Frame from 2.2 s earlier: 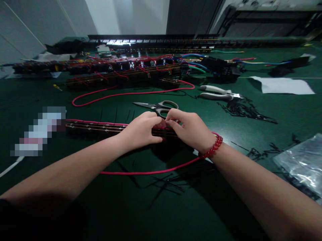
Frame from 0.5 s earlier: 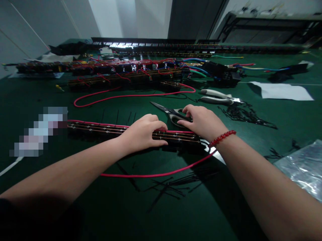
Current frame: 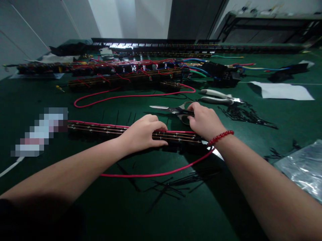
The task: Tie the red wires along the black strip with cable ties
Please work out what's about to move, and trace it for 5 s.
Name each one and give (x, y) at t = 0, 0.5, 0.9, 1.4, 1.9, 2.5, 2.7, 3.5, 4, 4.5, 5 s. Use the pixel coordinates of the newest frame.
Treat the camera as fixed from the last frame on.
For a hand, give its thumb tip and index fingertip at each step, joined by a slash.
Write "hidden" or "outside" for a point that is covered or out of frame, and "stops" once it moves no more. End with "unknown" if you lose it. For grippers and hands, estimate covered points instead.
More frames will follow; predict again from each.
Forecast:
grey-handled scissors: (176, 111) (190, 98) (186, 99) (189, 103) (200, 124) (198, 131) (200, 132) (197, 132) stops
left hand: (166, 142)/(166, 132) (166, 142)/(167, 132) (167, 142)/(166, 132) (164, 139)/(160, 130) (165, 140)/(160, 131) (164, 140)/(159, 132) (164, 140)/(164, 129) (164, 140)/(166, 127) stops
right hand: (189, 116)/(187, 110) (186, 106)/(185, 110) (182, 110)/(186, 105) (180, 114)/(185, 115) (203, 134)/(213, 135) (203, 141)/(211, 140) (205, 143)/(211, 141) (201, 142)/(207, 141) (200, 143)/(207, 141) (200, 142)/(207, 140) (199, 141)/(209, 140)

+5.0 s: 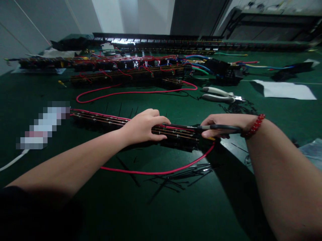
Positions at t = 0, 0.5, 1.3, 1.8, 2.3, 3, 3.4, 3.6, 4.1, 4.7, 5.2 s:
black strip with red wire: (136, 127) (136, 127) (136, 128) (136, 127) (138, 128) (149, 132) stops
left hand: (165, 135)/(169, 124) (165, 135)/(168, 125) (164, 135)/(167, 126) (165, 135)/(168, 123) (145, 134)/(143, 127) (157, 138)/(156, 128) (159, 139)/(155, 128) (159, 139)/(155, 128) (159, 139)/(155, 127) (159, 138)/(156, 127) (158, 138)/(160, 124)
right hand: (200, 137)/(210, 137) (201, 138)/(209, 138) (196, 140)/(206, 138) (193, 136)/(206, 138) (196, 134)/(204, 135) (198, 138)/(206, 140) (198, 140)/(206, 140) (198, 140)/(204, 140) stops

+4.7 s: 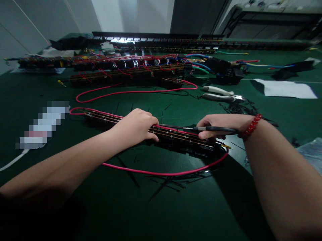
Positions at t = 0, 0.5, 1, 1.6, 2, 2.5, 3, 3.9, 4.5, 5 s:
left hand: (159, 138)/(156, 126) (158, 137)/(160, 124) (158, 137)/(160, 123) (158, 138)/(160, 123) (158, 137)/(160, 122) (158, 138)/(160, 123) (158, 137)/(161, 122) (158, 138)/(162, 124) (158, 138)/(162, 124) (156, 137)/(161, 121)
right hand: (196, 138)/(202, 139) (197, 138)/(202, 140) (198, 140)/(202, 141) (195, 138)/(200, 140) (195, 139)/(200, 140) (194, 139)/(199, 140) (192, 139)/(198, 140) (192, 140)/(199, 140) (189, 140)/(200, 140) (192, 137)/(199, 138)

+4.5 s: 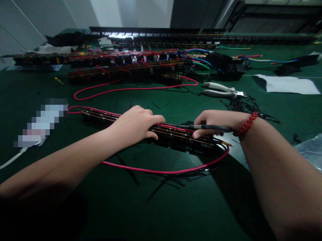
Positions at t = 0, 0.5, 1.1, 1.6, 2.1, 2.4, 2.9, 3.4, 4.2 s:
black strip with red wire: (148, 131) (148, 129) (149, 130) (160, 133) (164, 135) stops
left hand: (157, 136)/(162, 121) (155, 134)/(161, 118) (136, 128)/(133, 125) (150, 132)/(146, 124) (154, 134)/(150, 124) (154, 136)/(149, 124) (155, 136)/(148, 124) (155, 135)/(149, 124) (153, 135)/(152, 122)

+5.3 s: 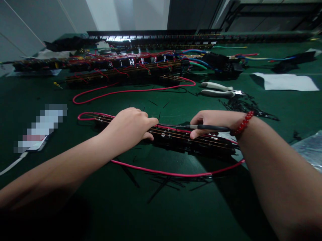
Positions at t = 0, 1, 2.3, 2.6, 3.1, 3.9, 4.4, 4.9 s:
black strip with red wire: (164, 137) (163, 137) (179, 140) stops

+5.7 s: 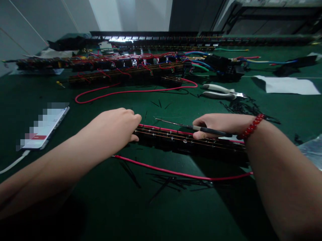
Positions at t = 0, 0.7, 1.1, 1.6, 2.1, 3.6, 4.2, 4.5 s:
grey-handled scissors: (190, 127) (190, 127) (190, 128) (186, 129) (185, 129) stops
black strip with red wire: (180, 141) (191, 143) stops
left hand: (138, 135)/(137, 126) (146, 132)/(143, 128) (147, 132)/(145, 128) (142, 131)/(149, 126) (142, 131)/(150, 124) (146, 130)/(150, 126) stops
right hand: (190, 138)/(199, 137) (191, 138)/(199, 137) (189, 138)/(198, 138) (185, 139)/(194, 136) stops

